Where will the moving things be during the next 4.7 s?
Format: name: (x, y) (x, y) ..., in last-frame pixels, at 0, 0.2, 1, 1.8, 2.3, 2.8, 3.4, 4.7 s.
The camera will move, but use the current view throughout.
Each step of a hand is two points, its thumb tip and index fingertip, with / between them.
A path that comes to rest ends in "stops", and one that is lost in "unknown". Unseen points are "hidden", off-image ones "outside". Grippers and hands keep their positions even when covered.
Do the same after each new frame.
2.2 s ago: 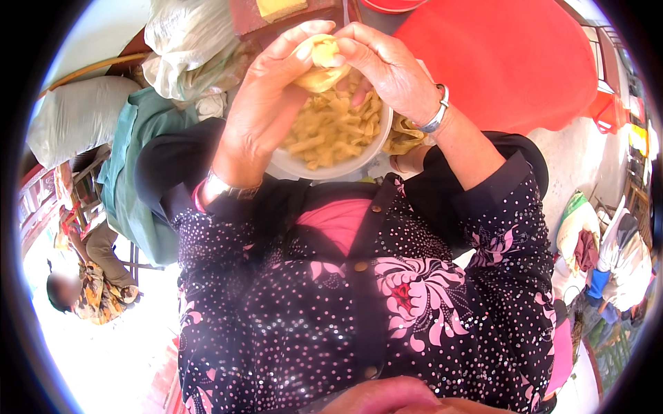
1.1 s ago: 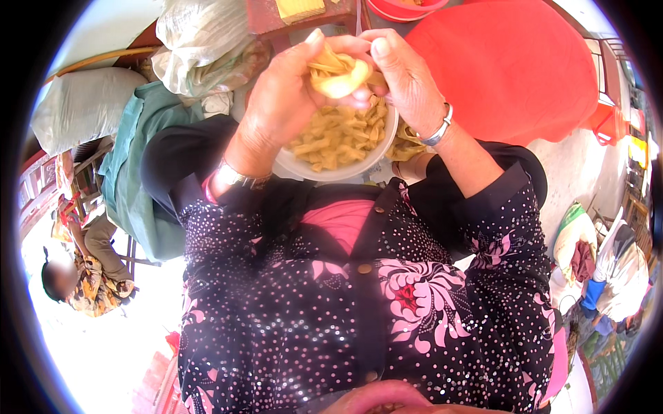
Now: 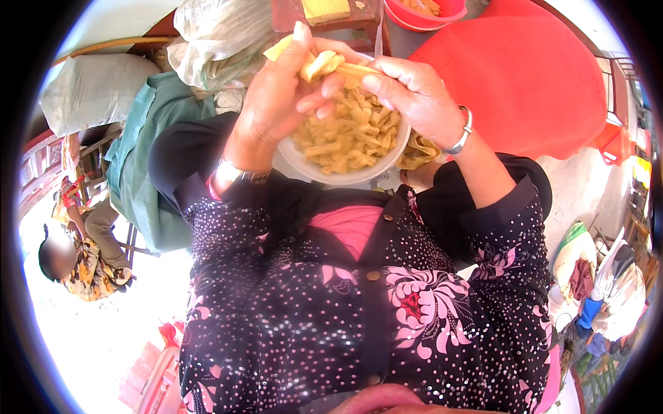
long yellow tofu skin strip: (337, 67) (337, 67) (344, 62) (420, 32) (418, 51) (422, 62) (367, 129) (319, 129)
left hand: (302, 27)/(357, 56) (291, 22)/(353, 56) (281, 41)/(289, 45) outside outside (343, 94)/(334, 97) (366, 91)/(390, 125) (322, 132)/(322, 123)
right hand: (364, 82)/(373, 92) (368, 81)/(378, 95) (377, 75)/(387, 92) outside outside outside (278, 235)/(290, 214) (332, 122)/(334, 129)

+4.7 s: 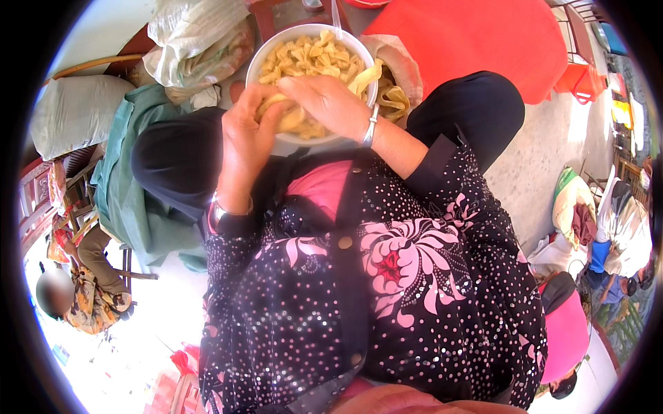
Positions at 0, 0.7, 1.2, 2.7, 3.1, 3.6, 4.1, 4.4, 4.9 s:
long yellow tofu skin strip: (273, 102) (310, 101) (318, 91) (309, 100) (311, 90) (315, 99) (284, 71) outside (369, 26)
left hand: (277, 105)/(277, 97) (298, 103)/(305, 69) (323, 100)/(316, 66) (261, 77)/(305, 72) (249, 72)/(293, 68) (289, 86)/(307, 86) (237, 68)/(250, 64) outside outside/(236, 4)
right hand: (282, 90)/(289, 101) (326, 73)/(312, 96) (333, 66)/(313, 89) (365, 77)/(346, 89) (355, 96)/(353, 101) (329, 113)/(329, 103) (316, 75)/(329, 81) outside outside

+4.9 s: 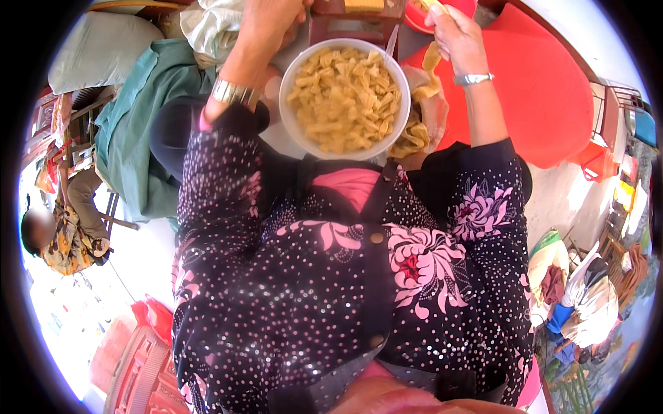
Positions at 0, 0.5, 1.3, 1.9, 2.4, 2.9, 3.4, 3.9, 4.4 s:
long yellow tofu skin strip: (430, 64) (340, 86) (349, 119) (342, 113) (349, 117) (359, 116) (363, 125) (367, 126) (364, 110)
left hand: outside (349, 113)/(350, 116) (352, 109)/(356, 112) (346, 114)/(343, 108) (340, 101)/(354, 85) (366, 121)/(369, 88) (356, 98)/(371, 97) (349, 90)/(383, 108) (338, 81)/(366, 95)
right hand: (430, 10)/(425, 24) (359, 101)/(348, 108) (364, 90)/(360, 97) (353, 102)/(350, 113) (364, 107)/(357, 110) (377, 103)/(365, 120) (388, 102)/(374, 88) (421, 113)/(394, 106) (390, 121)/(389, 119)

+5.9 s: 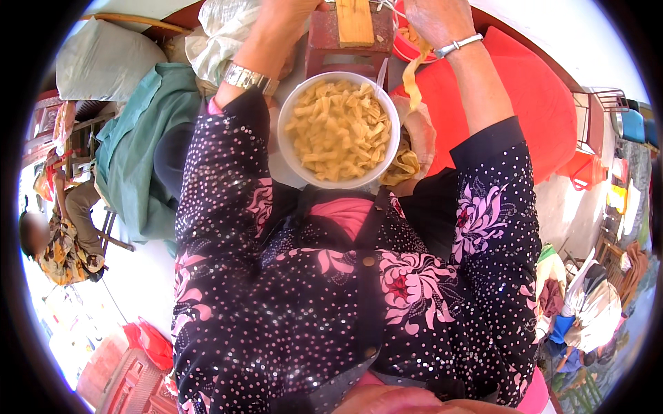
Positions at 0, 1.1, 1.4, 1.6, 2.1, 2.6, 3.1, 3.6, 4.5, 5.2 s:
long yellow tofu skin strip: (412, 75) (372, 139) (350, 138) (357, 121) (343, 149) (326, 128) (328, 136) (334, 147) (346, 141) (352, 134)
left hand: outside (354, 139)/(359, 136) (346, 115)/(363, 132) (337, 119)/(342, 133) (332, 132)/(334, 147) (333, 130)/(330, 125) (328, 124)/(328, 126) (331, 128)/(343, 122) (329, 116)/(359, 122) (324, 109)/(348, 116)
right hand: outside (327, 174)/(333, 168) (332, 176)/(328, 186) (335, 170)/(329, 180) (349, 128)/(354, 129) (340, 124)/(340, 137) (332, 140)/(334, 136) (345, 144)/(337, 150) (364, 130)/(362, 122) (376, 153)/(381, 154)

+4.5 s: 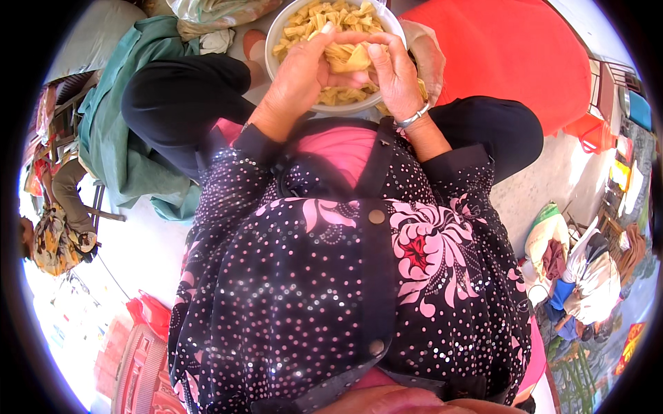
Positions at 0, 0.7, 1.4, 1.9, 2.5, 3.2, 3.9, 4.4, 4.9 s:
long yellow tofu skin strip: (349, 58) (356, 51) (344, 42) (385, 9) outside (357, 63) (360, 62) (362, 56) (357, 65)
left hand: (329, 28)/(365, 39) (324, 20)/(351, 32) (316, 18)/(318, 19) outside outside/(288, 8) (356, 66)/(363, 61) (330, 40)/(332, 52) (357, 56)/(360, 67) (359, 65)/(352, 57)
right hand: (370, 46)/(367, 42) (384, 72)/(388, 76) (369, 56)/(377, 69) outside outside (322, 94)/(330, 91) (376, 49)/(368, 55) (366, 45)/(362, 51) (366, 47)/(359, 75)

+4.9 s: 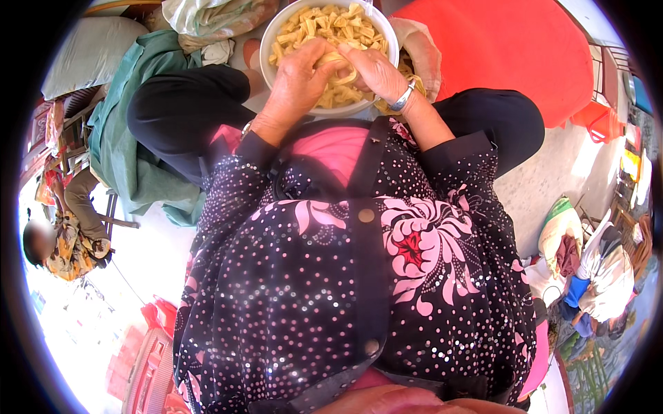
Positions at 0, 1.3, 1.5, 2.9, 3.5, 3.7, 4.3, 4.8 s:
long yellow tofu skin strip: (338, 66) (340, 72) (345, 68) (323, 69) (309, 68) (337, 64) (354, 35) (337, 35)
left hand: (339, 66)/(333, 59) (327, 41)/(345, 48) (323, 41)/(353, 49) (315, 54)/(315, 58) (291, 50)/(292, 50) (309, 45)/(311, 44) (281, 46)/(311, 29) (335, 15)/(360, 29)
right hand: (344, 47)/(343, 76) (351, 47)/(347, 52) (362, 44)/(360, 48) (340, 77)/(348, 78) (338, 81)/(349, 76) (363, 77)/(370, 71) (395, 29)/(387, 12) (373, 29)/(349, 15)

